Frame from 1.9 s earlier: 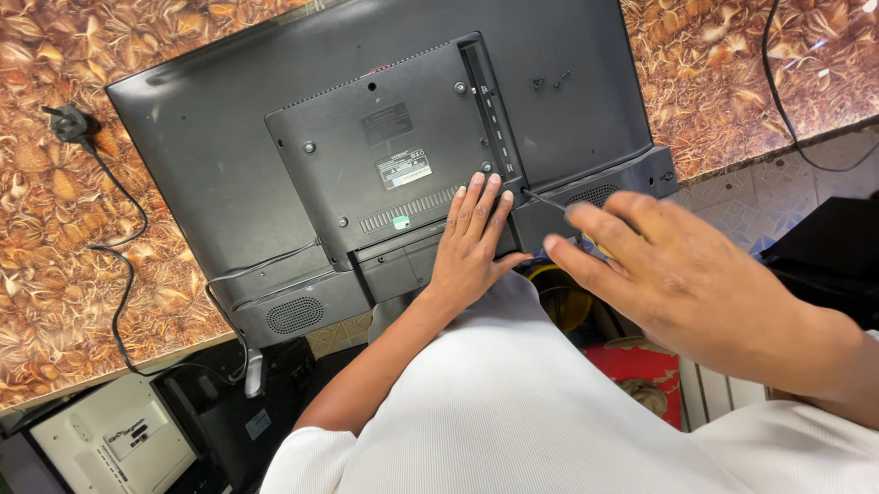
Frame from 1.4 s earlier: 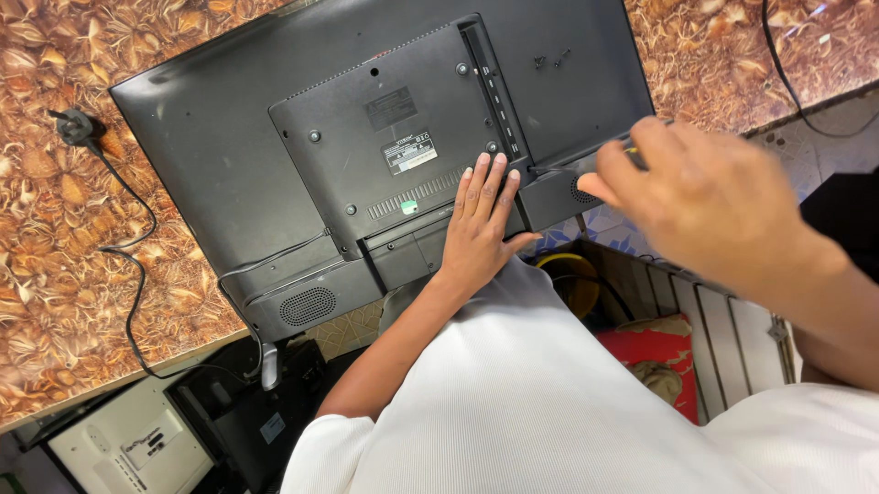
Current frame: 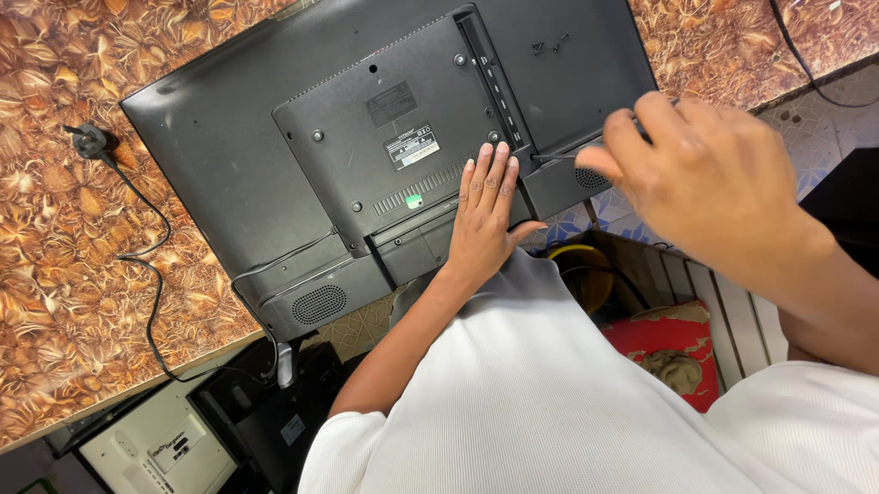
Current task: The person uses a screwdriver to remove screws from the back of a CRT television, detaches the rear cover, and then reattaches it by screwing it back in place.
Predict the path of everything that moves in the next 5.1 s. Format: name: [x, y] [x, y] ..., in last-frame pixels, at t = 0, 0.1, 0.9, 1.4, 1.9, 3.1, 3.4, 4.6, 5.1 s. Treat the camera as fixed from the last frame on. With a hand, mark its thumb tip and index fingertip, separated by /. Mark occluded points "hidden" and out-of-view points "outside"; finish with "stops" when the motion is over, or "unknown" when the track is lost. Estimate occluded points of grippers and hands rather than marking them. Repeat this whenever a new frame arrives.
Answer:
grey and yellow screwdriver: [599, 144] [609, 143] [601, 172] [603, 143] [603, 154] [753, 207] [753, 211] [568, 240] [512, 279]
left hand: [548, 221]/[516, 159] [548, 222]/[516, 160] [548, 221]/[516, 159] [550, 221]/[518, 158] [550, 221]/[518, 158] [550, 36]/[560, 39] [552, 27]/[567, 31] [380, 215]/[388, 208] [358, 244]/[369, 237]
right hand: [575, 151]/[641, 145] [606, 185]/[582, 135] [659, 206]/[577, 184] [600, 154]/[629, 133] [598, 179]/[605, 173] [830, 211]/[878, 205] [824, 215]/[876, 210] [654, 258]/[689, 227] [583, 299]/[628, 271]

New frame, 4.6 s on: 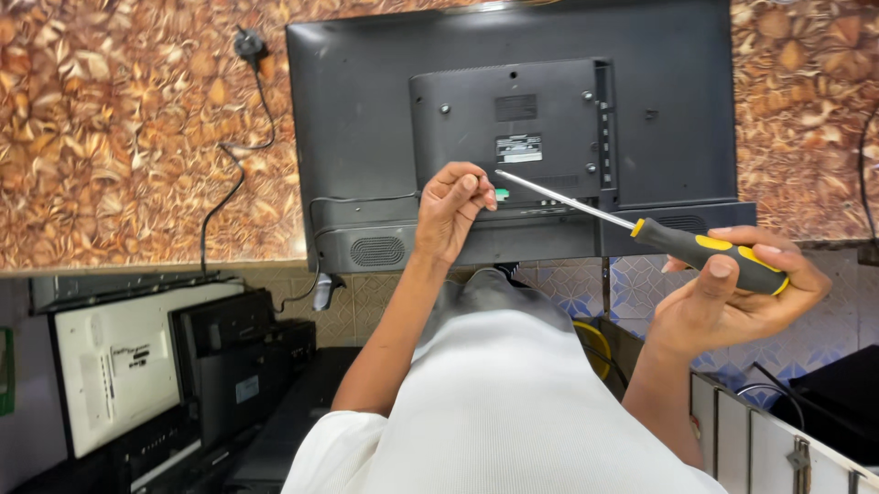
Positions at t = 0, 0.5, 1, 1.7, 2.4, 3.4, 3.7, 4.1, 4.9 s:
grey and yellow screwdriver: [651, 233] [590, 249] [583, 267] [529, 231] [434, 219] [414, 219] [407, 218] [402, 216] [399, 212]
small dark screw: hidden [452, 196] [454, 212] [408, 211] [368, 216] [363, 214] hidden hidden hidden
left hand: [472, 179]/[480, 176] [444, 195]/[455, 193] [450, 211]/[456, 208] [415, 225]/[408, 217] [448, 281]/[421, 228] [448, 276]/[426, 226] stops
right hand: [730, 259]/[762, 254] [660, 271]/[698, 272] [636, 306]/[690, 295] [574, 232]/[627, 229] [449, 216]/[468, 206] [423, 231]/[422, 220] [413, 241]/[421, 214] [417, 228]/[402, 222] [395, 267]/[400, 203]

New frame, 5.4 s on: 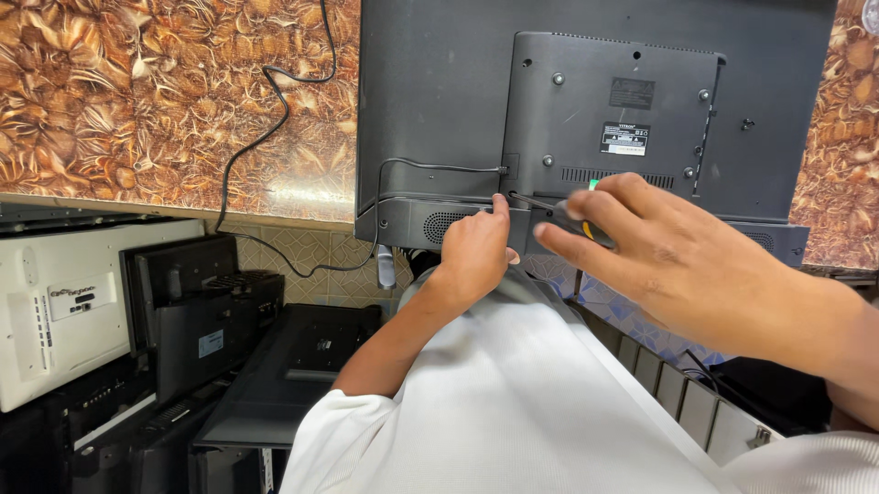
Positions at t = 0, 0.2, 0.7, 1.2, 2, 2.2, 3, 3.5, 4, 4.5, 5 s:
grey and yellow screwdriver: [573, 215] [575, 201] [581, 199] [569, 198] [576, 197] [574, 190] [585, 191] [682, 207] [708, 258] [747, 268] [751, 274]
small dark screw: hidden hidden hidden hidden hidden hidden hidden hidden [558, 210] [591, 196] [597, 200]
left hand: [513, 256]/[495, 198] [512, 255]/[496, 197] [514, 255]/[496, 195] [514, 255]/[496, 196] [513, 253]/[497, 194] [514, 252]/[498, 193] [517, 255]/[501, 194] [474, 211]/[483, 191] [541, 193]/[560, 148] [596, 208]/[604, 191] [601, 206]/[611, 189]
right hand: [635, 243]/[551, 230] [563, 224]/[615, 216] [649, 225]/[563, 200] [567, 220]/[580, 168] [632, 231]/[585, 212] [575, 190]/[589, 156] [568, 189]/[625, 186] [752, 194]/[767, 196] [823, 265]/[788, 265] [871, 289]/[822, 284] [873, 297]/[825, 289]

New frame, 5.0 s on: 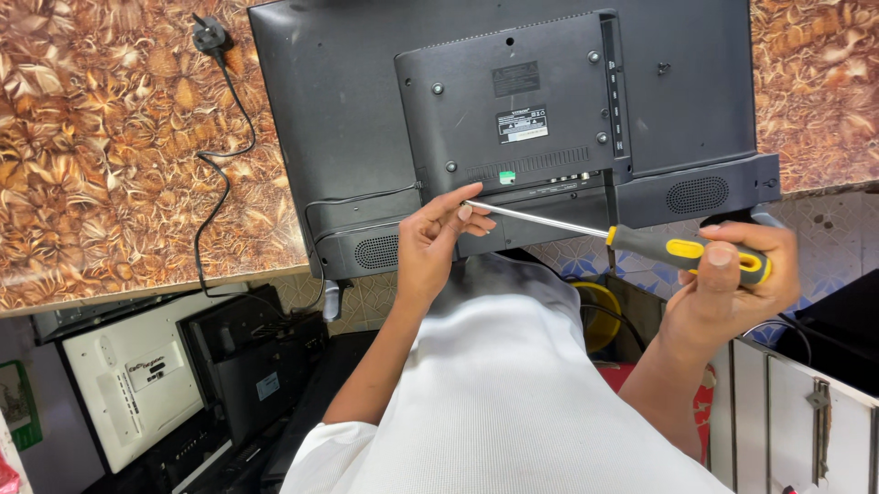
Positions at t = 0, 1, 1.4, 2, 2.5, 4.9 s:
grey and yellow screwdriver: [625, 239] [638, 241] [633, 241] [628, 237] [640, 235] [674, 14]
small dark screw: [466, 202] [483, 204] [478, 200] [474, 193] [472, 189] [541, 20]
left hand: [467, 207]/[481, 187] [472, 205]/[486, 198] [472, 201]/[485, 198] [466, 194]/[480, 192] [465, 191]/[478, 183] [471, 141]/[405, 91]
right hand: [726, 241]/[711, 236] [744, 242]/[724, 240] [725, 272]/[734, 246] [707, 283]/[721, 251] [731, 284]/[746, 247] outside

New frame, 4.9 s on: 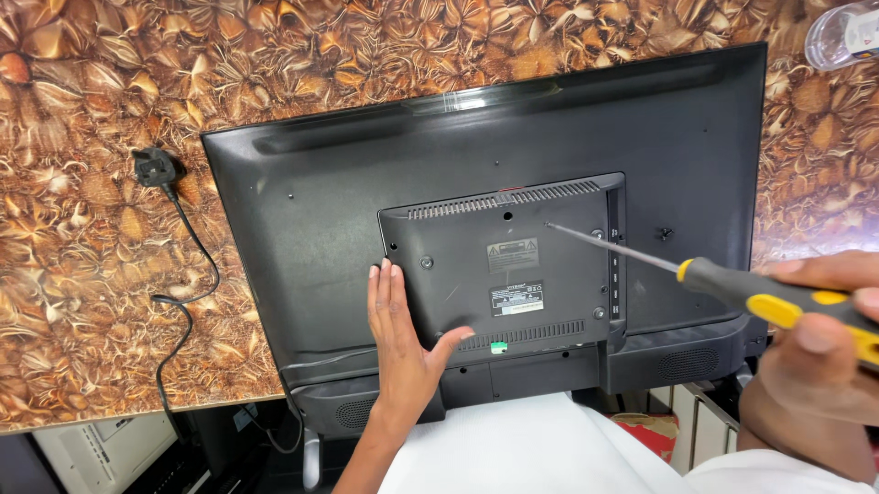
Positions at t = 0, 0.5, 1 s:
grey and yellow screwdriver: [703, 276] [760, 251] [803, 231]
small dark screw: [552, 225] [577, 214] [596, 205]
left hand: [469, 327]/[396, 269] [525, 226]/[482, 215] [525, 197]/[493, 212]

